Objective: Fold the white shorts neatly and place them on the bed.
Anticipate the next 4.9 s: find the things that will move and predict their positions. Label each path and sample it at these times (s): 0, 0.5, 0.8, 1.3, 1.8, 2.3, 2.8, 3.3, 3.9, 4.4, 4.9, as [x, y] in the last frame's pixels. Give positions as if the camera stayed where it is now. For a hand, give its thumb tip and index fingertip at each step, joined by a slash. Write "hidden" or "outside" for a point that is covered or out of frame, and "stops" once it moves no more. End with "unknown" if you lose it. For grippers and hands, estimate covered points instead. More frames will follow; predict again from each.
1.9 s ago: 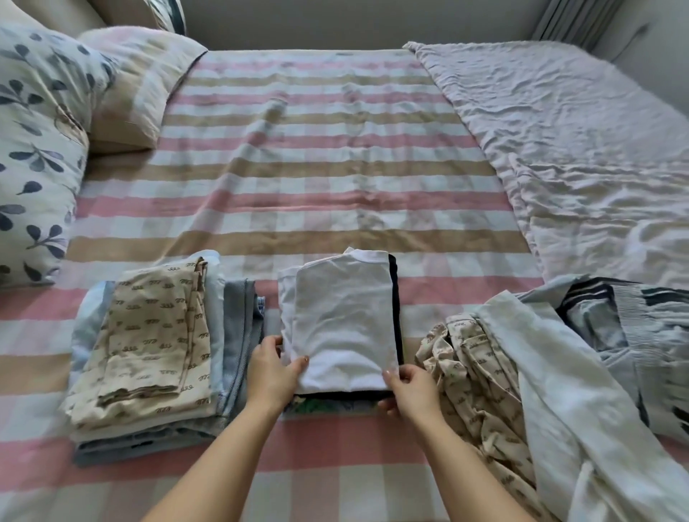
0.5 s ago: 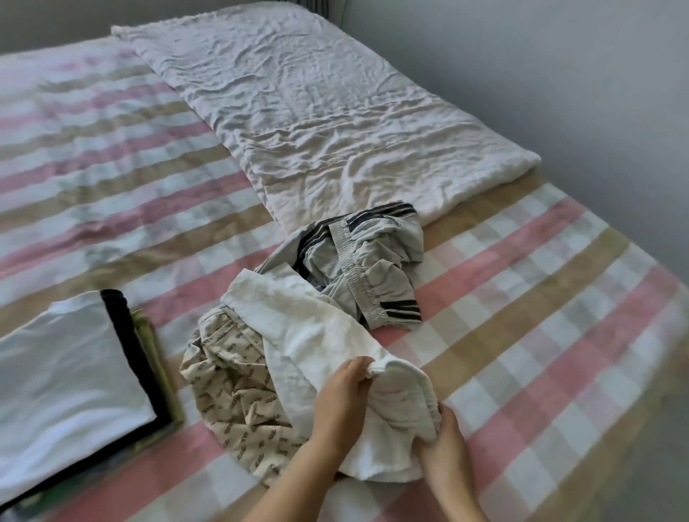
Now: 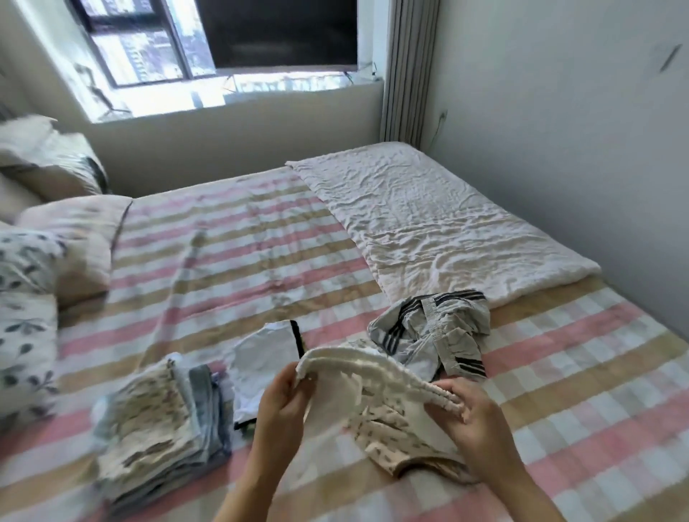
white shorts: [361, 404] outside outside outside outside [229, 521] [253, 492] outside outside outside outside
left hand: [311, 378]/[323, 374] outside outside outside outside [190, 480]/[191, 469] [227, 519]/[227, 506] outside outside [258, 504]/[256, 495] outside
right hand: [419, 407]/[422, 399] outside outside outside outside [259, 437]/[238, 425] [276, 490]/[264, 474] outside outside [298, 488]/[304, 469] [320, 511]/[339, 494]

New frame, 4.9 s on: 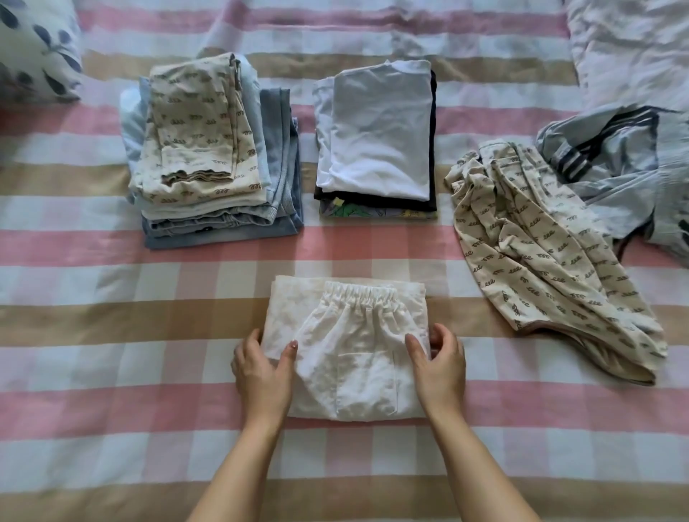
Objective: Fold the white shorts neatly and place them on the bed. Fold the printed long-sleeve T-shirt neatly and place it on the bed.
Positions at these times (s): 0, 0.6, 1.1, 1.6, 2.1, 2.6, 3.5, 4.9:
white shorts: [350, 348] [374, 282] [372, 141] [381, 140] [376, 136] stops
beige printed long-sleeve T-shirt: [547, 256] [547, 256] [547, 256] [547, 256] [547, 256] [514, 263] [504, 262] [372, 374]
left hand: [292, 342]/[260, 330] [326, 258]/[325, 256] [328, 95]/[323, 92] [358, 129]/[333, 93] [537, 231]/[548, 219] [541, 342]/[544, 321] [455, 313]/[465, 324] [275, 440]/[271, 451]
right hand: [407, 333]/[432, 324] [428, 257]/[431, 270] [435, 101]/[431, 109] [454, 141]/[457, 132] [579, 261]/[573, 249] [607, 370]/[621, 357] [643, 360]/[648, 359] [411, 444]/[418, 453]

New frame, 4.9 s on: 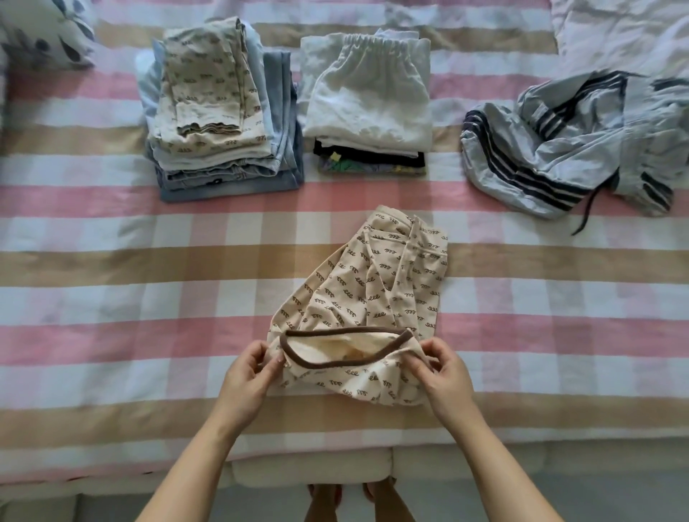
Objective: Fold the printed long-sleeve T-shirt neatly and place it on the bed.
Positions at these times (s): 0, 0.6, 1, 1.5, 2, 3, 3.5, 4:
beige printed long-sleeve T-shirt: [366, 312] [403, 365] hidden hidden [357, 343] [355, 311] [351, 298] [372, 300]
left hand: [283, 355]/[279, 365] [5, 90]/outside unknown

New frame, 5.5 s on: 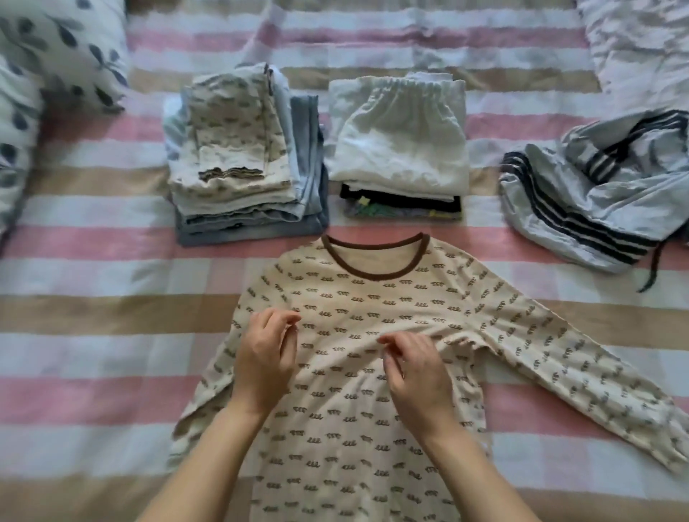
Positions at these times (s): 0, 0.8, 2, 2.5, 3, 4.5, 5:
beige printed long-sleeve T-shirt: [361, 387] [330, 388] [330, 383] [316, 376] [328, 387] [395, 370] [403, 342]
left hand: [290, 327]/[298, 320] [132, 400]/[138, 387] [99, 390]/[86, 400] [82, 362]/[70, 366] [111, 358]/[156, 348] [428, 316]/[427, 290] [656, 406]/[649, 396]
right hand: [384, 347]/[376, 337] [199, 347]/[203, 352] [243, 279]/[253, 281] [193, 307]/[190, 300] [201, 346]/[195, 361] [502, 315]/[507, 297] [675, 432]/outside

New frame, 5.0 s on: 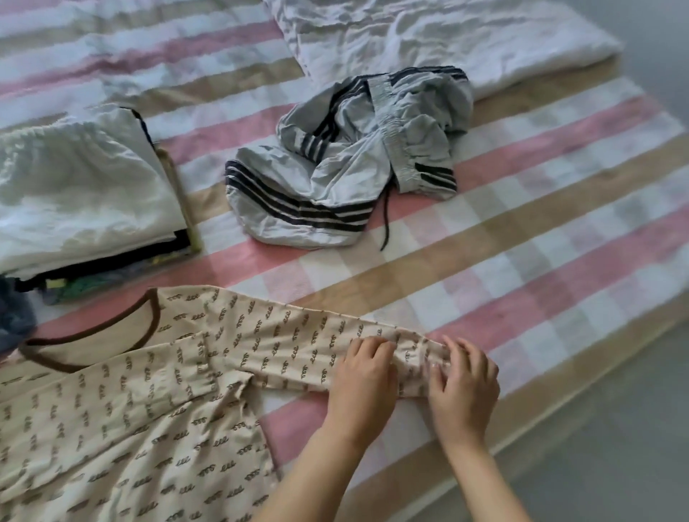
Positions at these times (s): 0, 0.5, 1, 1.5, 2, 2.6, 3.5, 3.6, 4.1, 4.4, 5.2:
beige printed long-sleeve T-shirt: [135, 436] [163, 422] [53, 478] [113, 477] [119, 492] [144, 481] [141, 477] [134, 479] [96, 465] [119, 444] [126, 396]
left hand: [391, 361]/[395, 349] [427, 348]/[431, 347] [105, 334]/[135, 327] outside outside outside outside outside outside outside outside
right hand: [434, 363]/[442, 341] [428, 352]/[430, 360] [240, 357]/[211, 343] [173, 365]/[172, 328] [199, 387]/[225, 348] [312, 498]/[323, 516] outside outside [261, 425]/[240, 447] [253, 403]/[259, 421] [195, 274]/[216, 285]

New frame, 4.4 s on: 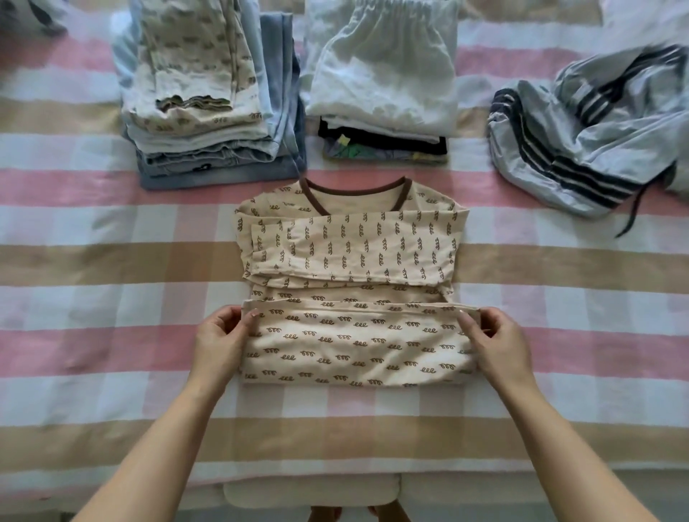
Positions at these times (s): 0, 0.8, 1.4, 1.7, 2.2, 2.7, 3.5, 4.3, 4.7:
beige printed long-sleeve T-shirt: [355, 288] [357, 256] [353, 254] [353, 293] [352, 328] [349, 334] [343, 324] [287, 330] [289, 330]
left hand: [253, 309]/[257, 318] [252, 188]/[251, 200] [257, 294]/[254, 296] [240, 338]/[237, 341] [252, 383]/[236, 372] [472, 301]/[456, 284] [353, 263]/[354, 256] [234, 327]/[227, 319] [252, 326]/[250, 331]
right hand: [460, 311]/[466, 328] [451, 183]/[453, 201] [443, 296]/[447, 301] [461, 334]/[468, 339] [475, 380]/[480, 373] [465, 379]/[471, 378] [363, 393]/[384, 381] [331, 323]/[347, 306] [322, 320]/[324, 323]

